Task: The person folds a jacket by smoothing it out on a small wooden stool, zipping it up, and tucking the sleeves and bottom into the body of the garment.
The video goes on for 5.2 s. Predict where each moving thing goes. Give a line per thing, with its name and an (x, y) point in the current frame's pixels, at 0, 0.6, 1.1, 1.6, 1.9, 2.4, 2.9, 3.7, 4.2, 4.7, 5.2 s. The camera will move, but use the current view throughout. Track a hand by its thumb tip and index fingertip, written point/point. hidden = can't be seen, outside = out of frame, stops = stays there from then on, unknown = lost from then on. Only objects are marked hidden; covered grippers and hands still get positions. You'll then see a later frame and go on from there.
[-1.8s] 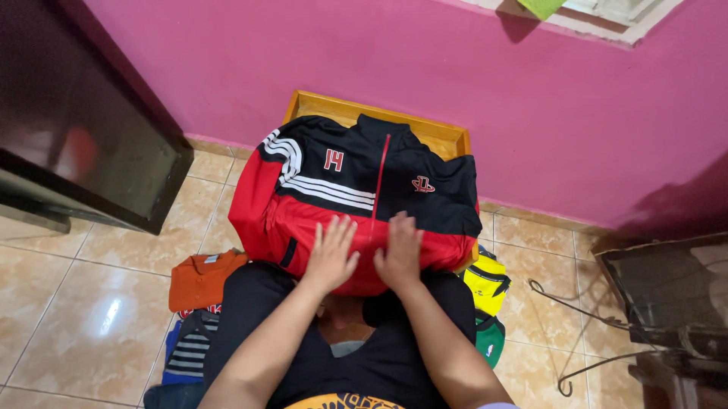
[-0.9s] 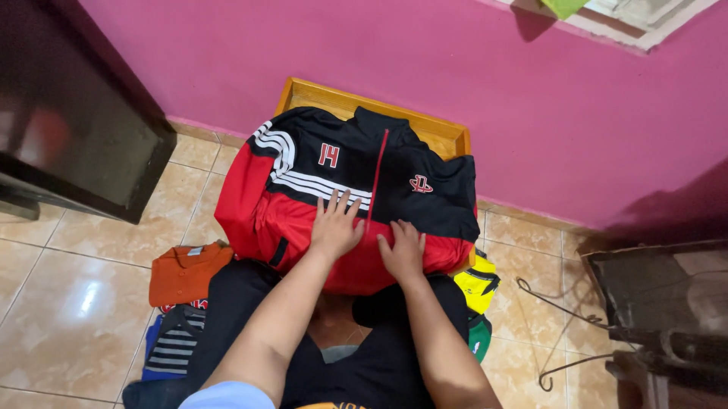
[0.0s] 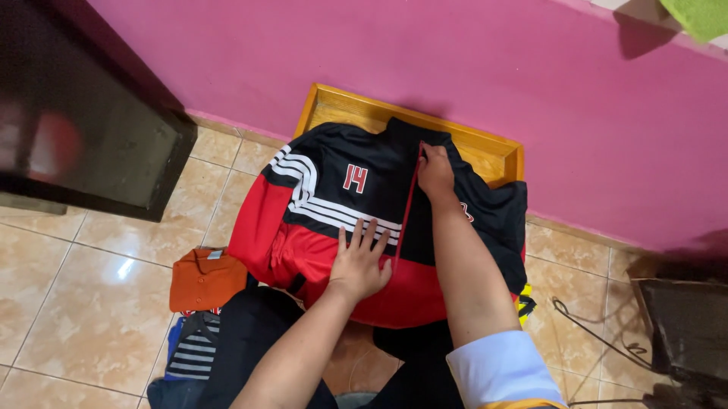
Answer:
red and black track jacket: (384, 219) (383, 225) (382, 226) (381, 226) (380, 225) (378, 225) (376, 221) (372, 231) (365, 224) (367, 217) (370, 224)
left hand: (389, 263)/(387, 233) (384, 268)/(383, 238) (383, 268)/(382, 238) (383, 269)/(383, 237) (382, 269)/(382, 237) (382, 268)/(382, 237) (383, 265)/(382, 234) (384, 257)/(382, 231) (411, 237)/(412, 226) (413, 238)/(410, 222) (401, 246)/(407, 238)
right hand: (422, 157)/(423, 144) (422, 149)/(422, 145) (424, 147)/(421, 146) (423, 137)/(420, 137) (425, 141)/(423, 141) (410, 156)/(411, 152) (413, 156)/(409, 157) (410, 218)/(409, 215) (406, 232)/(408, 230) (404, 232)/(404, 227) (391, 248)/(396, 245)

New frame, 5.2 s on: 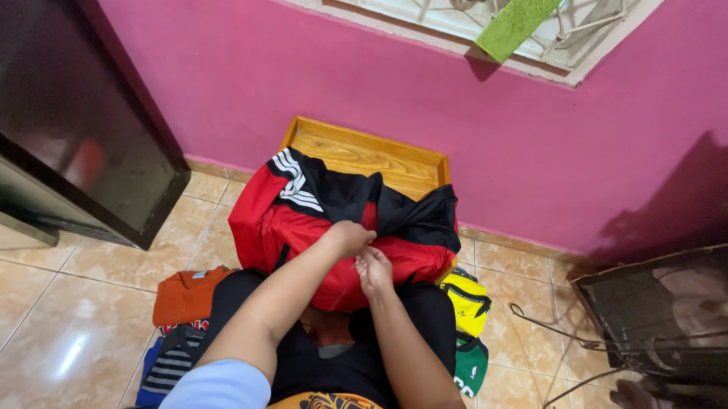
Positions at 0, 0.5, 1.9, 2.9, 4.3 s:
red and black track jacket: (344, 229) (344, 234) (350, 202) (338, 215) (328, 228)
left hand: (369, 243)/(374, 239) (373, 245)/(377, 239) (389, 155)/(395, 142) (357, 213)/(362, 207) (352, 263)/(356, 247)
right hand: (362, 249)/(365, 246) (369, 255)/(370, 249) (363, 221)/(363, 215) (345, 271)/(346, 276) (319, 315)/(320, 314)

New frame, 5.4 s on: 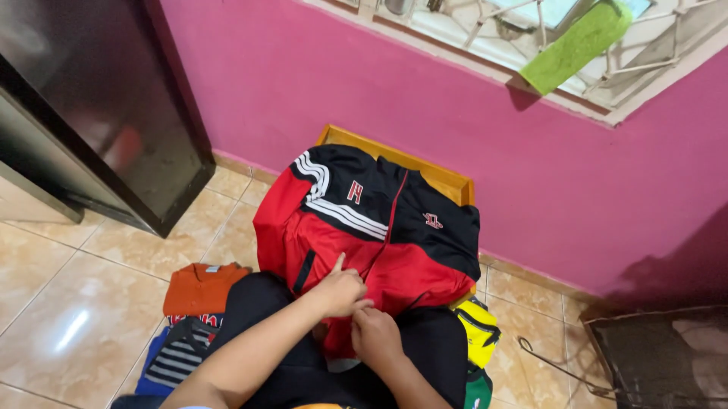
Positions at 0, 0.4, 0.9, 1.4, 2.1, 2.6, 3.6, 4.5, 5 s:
left hand: (371, 304)/(358, 296) (366, 312)/(363, 313) (380, 263)/(366, 261) (376, 270)/(374, 261) (366, 322)/(364, 324) (359, 317)/(365, 322) (356, 314)/(360, 308) (347, 301)/(347, 297) (349, 307)/(354, 302)
right hand: (354, 323)/(356, 322) (363, 324)/(365, 326) (341, 339)/(346, 343) (350, 342)/(347, 343) (371, 309)/(372, 312) (369, 311)/(368, 315) (356, 332)/(357, 332) (364, 321)/(363, 321) (366, 320)/(364, 319)

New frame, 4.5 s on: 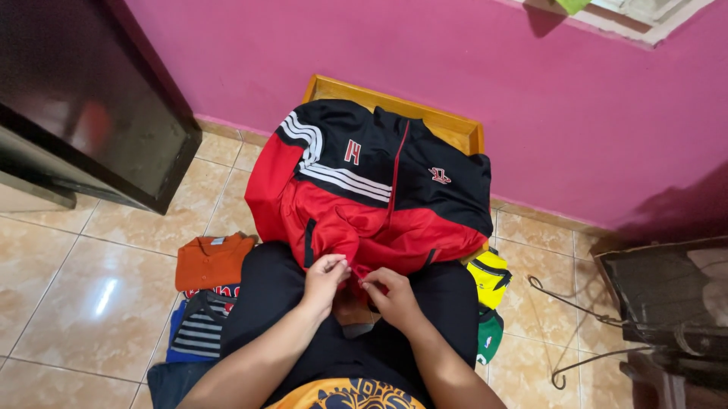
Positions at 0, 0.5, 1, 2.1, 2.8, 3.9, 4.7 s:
left hand: (346, 261)/(346, 256) (348, 268)/(353, 261) (346, 267)/(352, 258) (359, 276)/(361, 271) (361, 282)/(362, 277) (361, 286)/(362, 283) (360, 291)/(363, 289)
right hand: (363, 282)/(362, 282) (365, 281)/(363, 281) (375, 283)/(372, 280) (378, 281)/(382, 268) (375, 281)/(373, 276) (364, 289)/(364, 284) (360, 295)/(360, 293)

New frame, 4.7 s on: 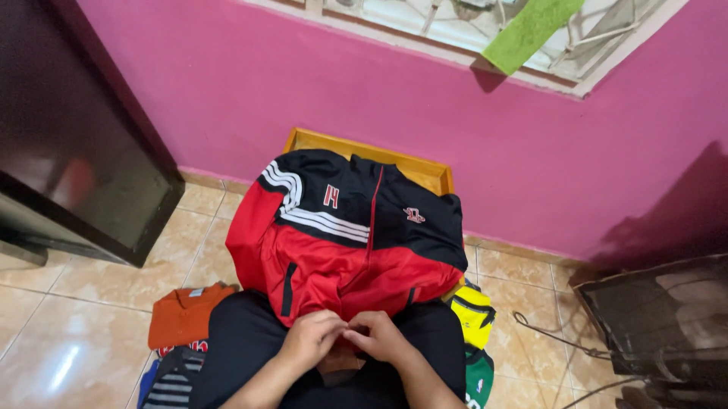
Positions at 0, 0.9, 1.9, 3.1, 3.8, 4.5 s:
red and black track jacket: (347, 236) (349, 240) (351, 235) (353, 237) (360, 232) (365, 218)
left hand: (344, 328)/(347, 326) (362, 359)/(364, 355) (352, 350)/(351, 356) (349, 353)/(332, 370) (335, 390)/(315, 394) (386, 297)/(373, 300)
right hand: (344, 333)/(344, 331) (361, 353)/(358, 350) (372, 317)/(370, 314) (374, 308)/(373, 307) (399, 226)/(394, 228) (393, 253)/(391, 253)

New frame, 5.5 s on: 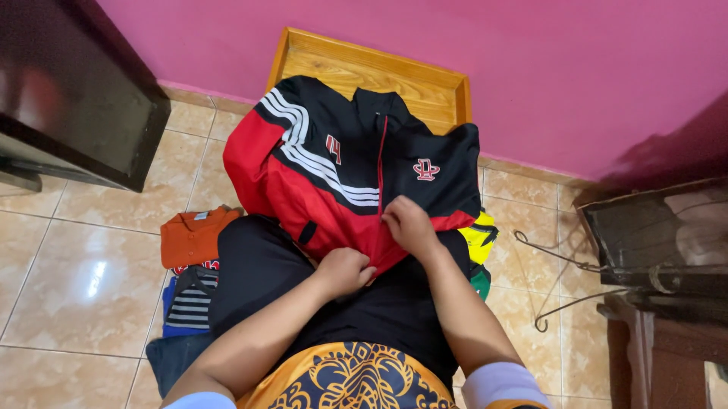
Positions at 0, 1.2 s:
red and black track jacket: (355, 175) (363, 194)
left hand: (373, 268)/(359, 274) (399, 235)/(384, 242)
right hand: (383, 215)/(387, 216) (398, 204)/(402, 206)

